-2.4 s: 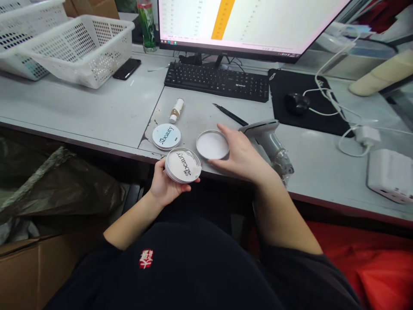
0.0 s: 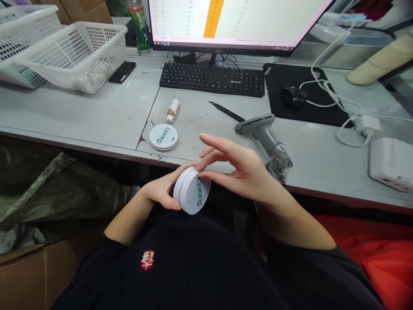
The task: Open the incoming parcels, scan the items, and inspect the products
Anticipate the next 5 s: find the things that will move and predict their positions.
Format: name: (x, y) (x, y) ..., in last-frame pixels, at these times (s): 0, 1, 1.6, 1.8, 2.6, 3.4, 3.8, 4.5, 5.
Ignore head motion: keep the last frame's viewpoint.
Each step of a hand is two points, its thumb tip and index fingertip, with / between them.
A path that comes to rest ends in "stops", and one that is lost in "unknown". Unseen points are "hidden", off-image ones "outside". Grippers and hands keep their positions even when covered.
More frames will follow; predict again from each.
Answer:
round white Sbeauty powder jar: (185, 189) (181, 186) (179, 185) (178, 187) (183, 173) (186, 176) (188, 183) (200, 170) (203, 171)
white Sbeauty jar lid: (194, 192) (189, 186) (187, 186) (188, 190) (192, 173) (194, 173) (197, 179) (206, 164) (209, 165)
left hand: (178, 210)/(201, 166) (166, 192)/(197, 168) (165, 200)/(195, 164) (170, 216)/(192, 163) (191, 199)/(187, 147) (176, 172)/(199, 159) (174, 149)/(210, 165) (188, 160)/(213, 162) (188, 146)/(224, 174)
right hand: (202, 174)/(195, 134) (200, 165)/(187, 143) (203, 155)/(194, 138) (208, 151)/(200, 137) (213, 171)/(218, 124) (190, 205)/(174, 157) (198, 214)/(175, 166) (215, 189)/(191, 141) (221, 191)/(190, 147)

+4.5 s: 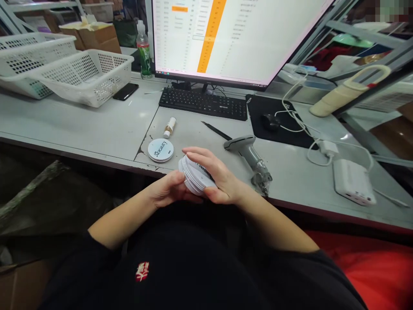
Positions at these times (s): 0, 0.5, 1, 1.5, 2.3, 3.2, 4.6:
round white Sbeauty powder jar: (194, 179) (196, 180) (193, 170) (194, 185) (194, 176) stops
left hand: (184, 171)/(205, 174) (184, 159)/(214, 185) (208, 187)/(189, 149) (183, 158)/(205, 192) (200, 196)/(194, 153) (203, 205)/(193, 150) (183, 170)/(192, 163)
right hand: (206, 195)/(187, 155) (211, 197)/(186, 159) (196, 177)/(184, 149) (207, 200)/(184, 170) (204, 201)/(197, 153) (201, 200)/(209, 153) (205, 164)/(201, 153)

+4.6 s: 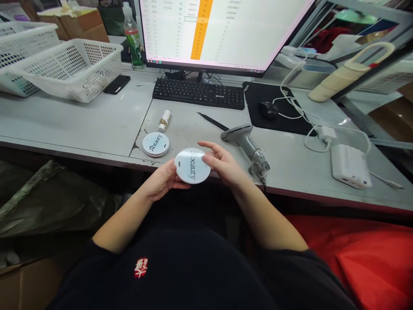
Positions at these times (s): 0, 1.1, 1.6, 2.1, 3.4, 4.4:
round white Sbeauty powder jar: (192, 169) (192, 156) (202, 158) (202, 160) (205, 157) (222, 154)
white Sbeauty jar lid: (192, 164) (193, 151) (201, 157) (201, 159) (203, 160) (219, 157)
round white Sbeauty compact: (156, 144) (160, 144) (160, 143) (160, 143) (160, 143) (171, 150)
left hand: (178, 163)/(188, 156) (168, 156)/(157, 129) (191, 179)/(186, 142) (192, 181)/(183, 143) (188, 168)/(180, 138) (154, 139)/(182, 143)
right hand: (201, 156)/(196, 145) (189, 168)/(197, 133) (193, 185)/(231, 126) (193, 184)/(218, 124) (204, 171)/(203, 135) (243, 145)/(208, 144)

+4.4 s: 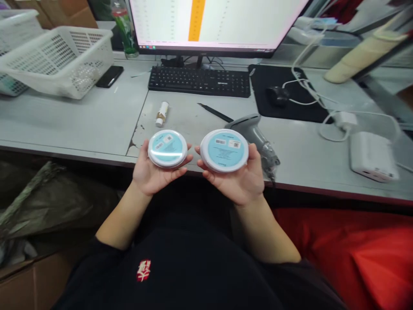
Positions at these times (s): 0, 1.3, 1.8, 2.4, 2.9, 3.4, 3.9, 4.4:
round white Sbeauty powder jar: (225, 151) (196, 152) (191, 153) stops
white Sbeauty jar lid: (221, 154) (196, 148) hidden hidden hidden hidden hidden hidden
round white Sbeauty compact: (168, 148) (161, 141) (192, 142) stops
black computer mouse: (277, 96) (277, 96) (277, 96) (279, 92) (279, 93) (280, 93) (281, 87) (284, 94)
left hand: (149, 137)/(179, 139) (176, 155)/(156, 120) (192, 159)/(193, 129) (191, 160)/(191, 134) (190, 155)/(186, 131) (190, 150)/(186, 131) (188, 148)/(185, 130) (186, 146)/(184, 130)
right hand: (249, 139)/(209, 139) (191, 163)/(192, 140) (317, 84)/(304, 89) (274, 86)/(279, 82) (275, 91)/(277, 85) (275, 91)/(276, 85) (274, 86)/(276, 78) (249, 87)/(242, 84)

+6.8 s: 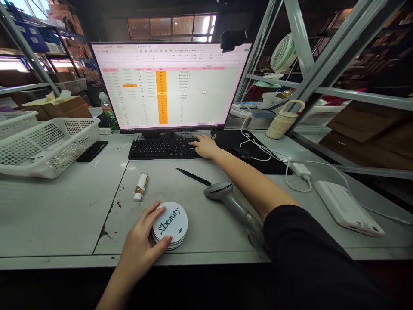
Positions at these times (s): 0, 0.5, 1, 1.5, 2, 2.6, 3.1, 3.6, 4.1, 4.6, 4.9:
black computer mouse: (242, 153) (242, 153) (242, 153) (242, 153) (242, 153) (239, 150) (236, 147) (241, 155) (239, 153) (234, 153) (241, 154)
left hand: (166, 231)/(164, 208) (166, 231)/(165, 208) (166, 230)/(165, 208) (165, 230)/(165, 208) (165, 230)/(165, 209) (165, 231)/(165, 208) (166, 230)/(165, 208) (169, 239)/(167, 208) (169, 240)/(169, 209) (168, 237)/(168, 208) (167, 236)/(167, 208)
right hand: (195, 147)/(189, 144) (189, 146)/(185, 141) (201, 141)/(195, 134) (197, 145)/(190, 141) (190, 145)/(183, 142) (212, 144)/(204, 145) (228, 145)/(227, 140) (236, 154)/(235, 148) (235, 155)/(233, 148) (229, 153)/(227, 146) (211, 152)/(206, 150)

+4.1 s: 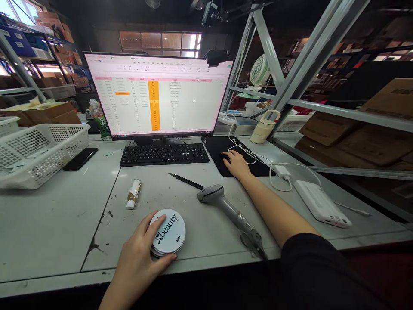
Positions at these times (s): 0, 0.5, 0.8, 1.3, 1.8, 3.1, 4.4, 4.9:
small white tube with gold band: (134, 194) (134, 194) (134, 194) (134, 194) (134, 194) (134, 194) (133, 176) (129, 183)
gray handheld barcode scanner: (223, 205) (223, 205) (223, 205) (223, 205) (223, 205) (223, 205) (170, 185) (187, 185)
left hand: (164, 248)/(163, 216) (164, 245)/(163, 215) (162, 244)/(162, 215) (164, 247)/(163, 216) (165, 249)/(164, 214) (136, 214)/(138, 198) (138, 180)/(141, 178) (136, 182)/(133, 180)
right hand: (224, 159)/(222, 153) (219, 158)/(216, 151) (202, 157)/(197, 155) (222, 158)/(222, 152) (222, 158)/(221, 153) (219, 162)/(219, 153) (162, 191)/(163, 175) (179, 194)/(180, 168)

